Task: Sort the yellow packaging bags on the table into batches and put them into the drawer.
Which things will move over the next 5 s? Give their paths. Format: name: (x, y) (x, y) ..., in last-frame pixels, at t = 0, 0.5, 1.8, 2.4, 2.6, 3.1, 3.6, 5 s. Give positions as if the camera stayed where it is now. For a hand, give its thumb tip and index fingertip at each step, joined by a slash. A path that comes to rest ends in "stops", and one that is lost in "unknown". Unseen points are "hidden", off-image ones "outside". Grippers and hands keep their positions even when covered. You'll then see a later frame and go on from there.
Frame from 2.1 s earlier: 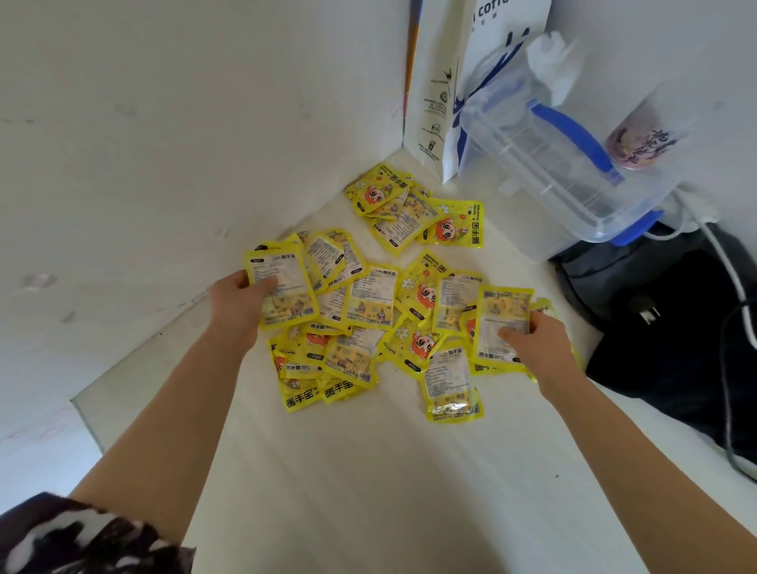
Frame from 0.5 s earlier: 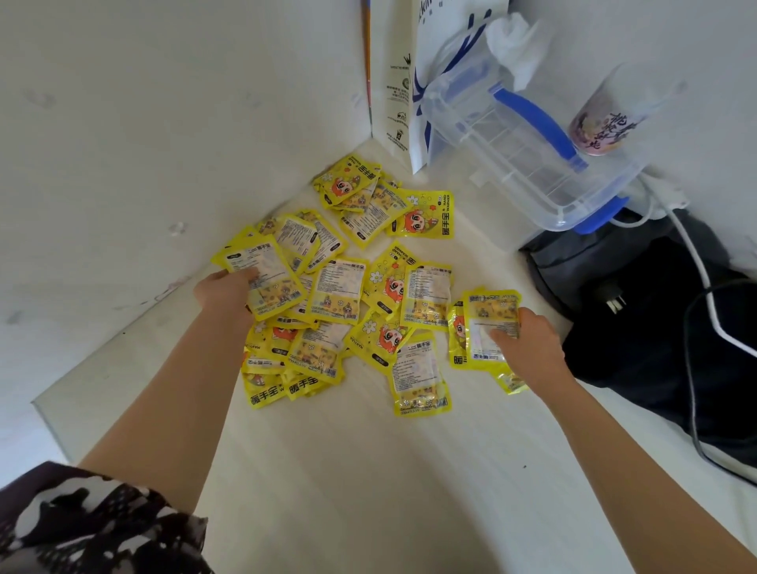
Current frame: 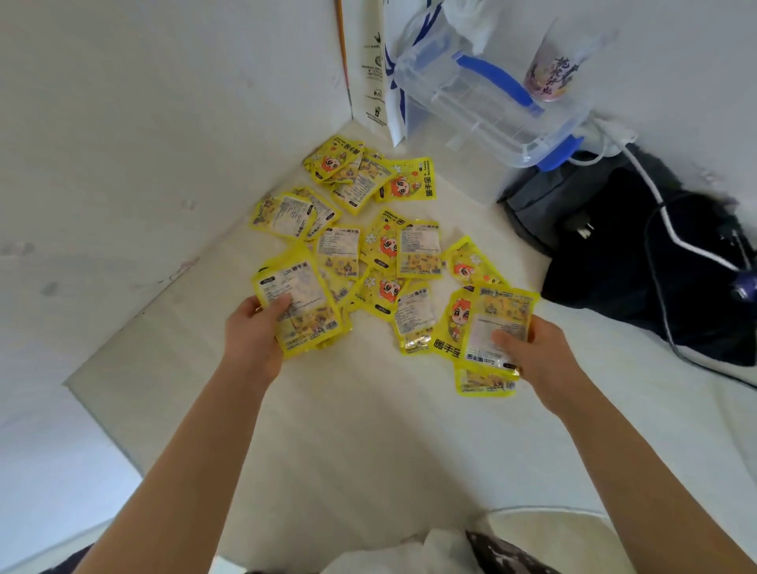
bunch of yellow snack packets: (298, 303) (392, 552) outside outside outside outside outside outside
bunch of yellow snack packets: (492, 334) outside outside outside outside outside outside outside
left hand: (291, 301)/(287, 294) (377, 466)/(374, 459) outside outside outside outside outside outside
right hand: (495, 336)/(490, 319) (529, 539)/(533, 525) outside outside outside outside outside outside

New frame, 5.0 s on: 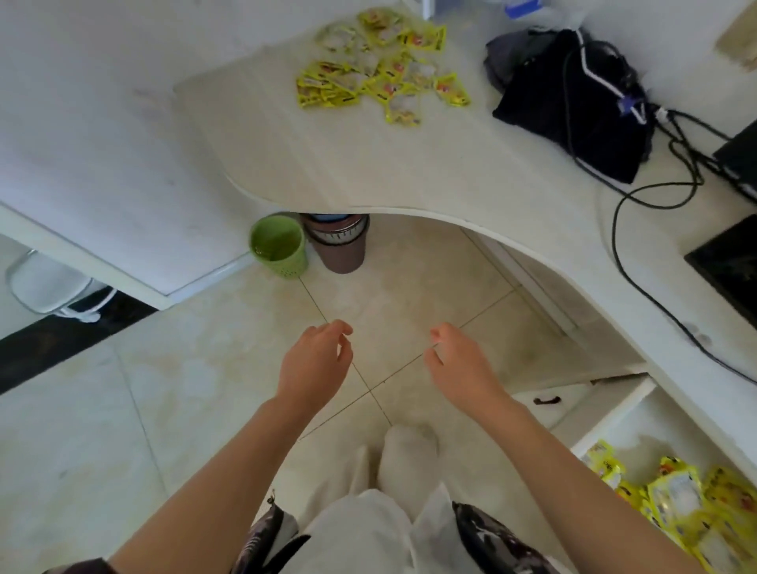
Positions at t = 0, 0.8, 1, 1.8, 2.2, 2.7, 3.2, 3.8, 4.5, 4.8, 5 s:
stack of yellow snack packets: (315, 86) (315, 86) (315, 86) (315, 86) (318, 87) (307, 89) (308, 94) (311, 93) (291, 91) (294, 100) (299, 103)
stack of yellow snack packets: (402, 111) (402, 111) (402, 111) (402, 111) (401, 110) (401, 108) (439, 81) (439, 95) (434, 66) (423, 69) (420, 72)
left hand: (345, 337)/(350, 327) (322, 156)/(324, 156) (318, 128)/(322, 129) (302, 57)/(304, 61) (328, 63)/(306, 61) (313, 77)/(292, 70) (306, 77)/(297, 85) (310, 77)/(304, 83) (289, 70)/(273, 68) (293, 82)/(288, 84) (297, 85)/(292, 83)
right hand: (432, 344)/(432, 328) (401, 138)/(401, 135) (398, 116)/(399, 115) (404, 95)/(419, 101) (390, 105)/(422, 97) (391, 102)/(410, 97) (438, 78)/(448, 80) (438, 91)/(452, 87) (432, 61)/(445, 50) (418, 66)/(424, 68) (417, 67)/(424, 70)

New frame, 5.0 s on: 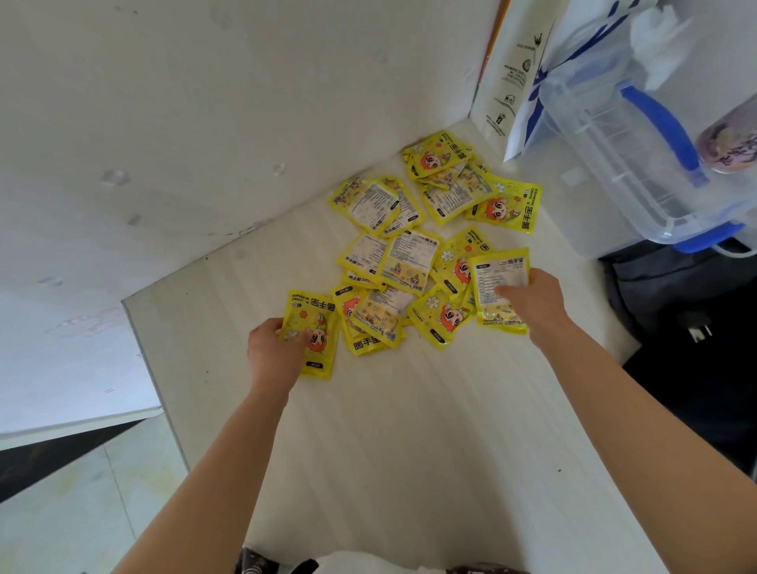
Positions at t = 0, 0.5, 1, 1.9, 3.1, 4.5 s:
stack of yellow snack packets: (310, 334) (316, 342) (323, 390) outside outside outside
stack of yellow snack packets: (500, 289) (513, 305) (519, 385) outside outside outside
left hand: (307, 329)/(299, 322) (315, 342)/(303, 332) (323, 399)/(310, 389) outside outside outside
right hand: (496, 287)/(506, 278) (511, 302)/(519, 291) (519, 382)/(527, 372) outside outside outside

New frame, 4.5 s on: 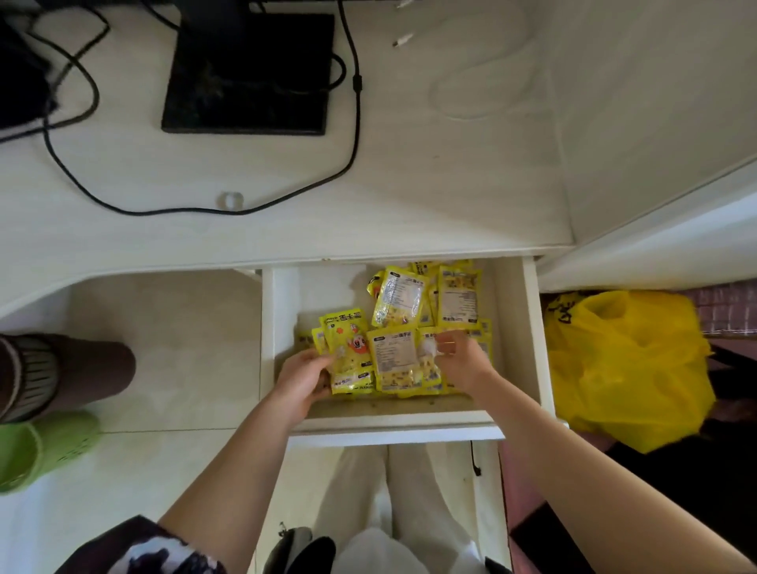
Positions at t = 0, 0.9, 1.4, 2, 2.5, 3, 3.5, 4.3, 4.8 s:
left hand: (336, 364)/(339, 359) (163, 529)/(166, 501) outside outside outside outside outside outside outside
right hand: (437, 355)/(438, 339) (264, 458)/(261, 439) outside/(10, 534) outside outside outside outside outside outside

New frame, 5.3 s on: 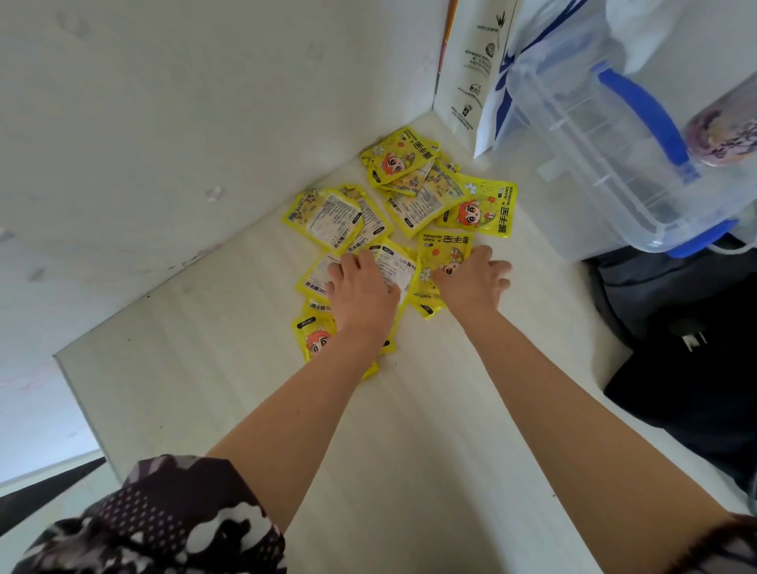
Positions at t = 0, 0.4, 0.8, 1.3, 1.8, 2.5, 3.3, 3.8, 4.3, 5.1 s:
handful of yellow snack packets: (388, 272) (385, 286) (337, 287) (322, 273) (331, 274) (321, 305) (311, 363) (340, 461) outside outside
handful of yellow snack packets: (442, 267) (431, 281) (425, 286) (420, 283) (437, 216) (452, 275) (480, 350) (494, 504) outside outside
left hand: (392, 283)/(366, 260) (387, 302)/(380, 274) (342, 299)/(318, 266) (336, 274)/(317, 257) (347, 270)/(326, 262) (329, 299)/(316, 290) (325, 360)/(314, 342) (354, 464)/(354, 429) outside outside
right hand: (437, 271)/(473, 260) (438, 291)/(458, 266) (426, 294)/(457, 269) (436, 301)/(439, 262) (423, 224)/(438, 207) (441, 276)/(455, 264) (472, 355)/(483, 343) (480, 511)/(498, 479) outside outside

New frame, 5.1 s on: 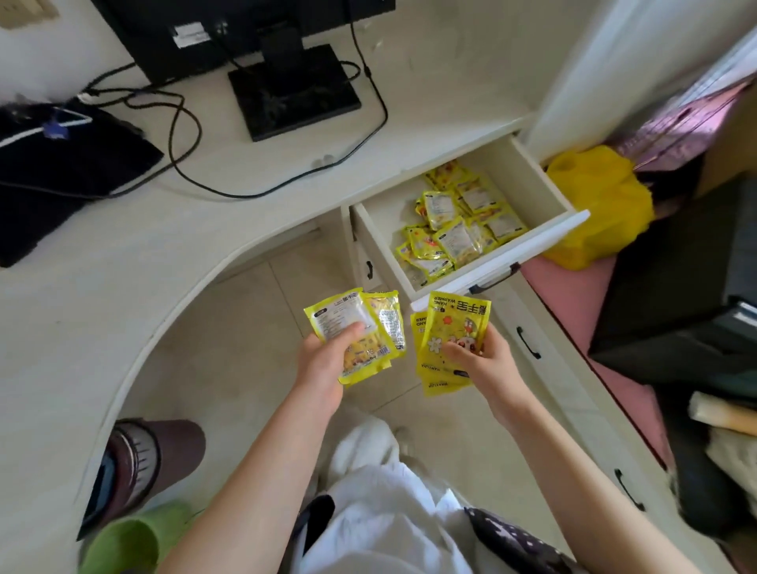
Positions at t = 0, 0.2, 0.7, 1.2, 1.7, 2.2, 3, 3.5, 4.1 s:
handful of yellow snack packets: (356, 335) (381, 292) (402, 228) (419, 222) (431, 232) (417, 233) (417, 233) hidden hidden
handful of yellow snack packets: (451, 340) (476, 296) (483, 216) (468, 209) (488, 218) (474, 213) hidden hidden hidden
left hand: (366, 329)/(355, 324) (391, 285)/(378, 283) (411, 223)/(398, 230) (423, 214)/(400, 233) (435, 242)/(405, 248) (403, 254)/(398, 253) (235, 469)/(229, 459) (55, 527)/(53, 521) outside
right hand: (444, 348)/(449, 326) (470, 303)/(475, 283) (476, 214)/(484, 208) (463, 208)/(470, 206) (495, 221)/(505, 224) (471, 213)/(464, 212) (278, 351)/(279, 350) (105, 397)/(106, 393) outside

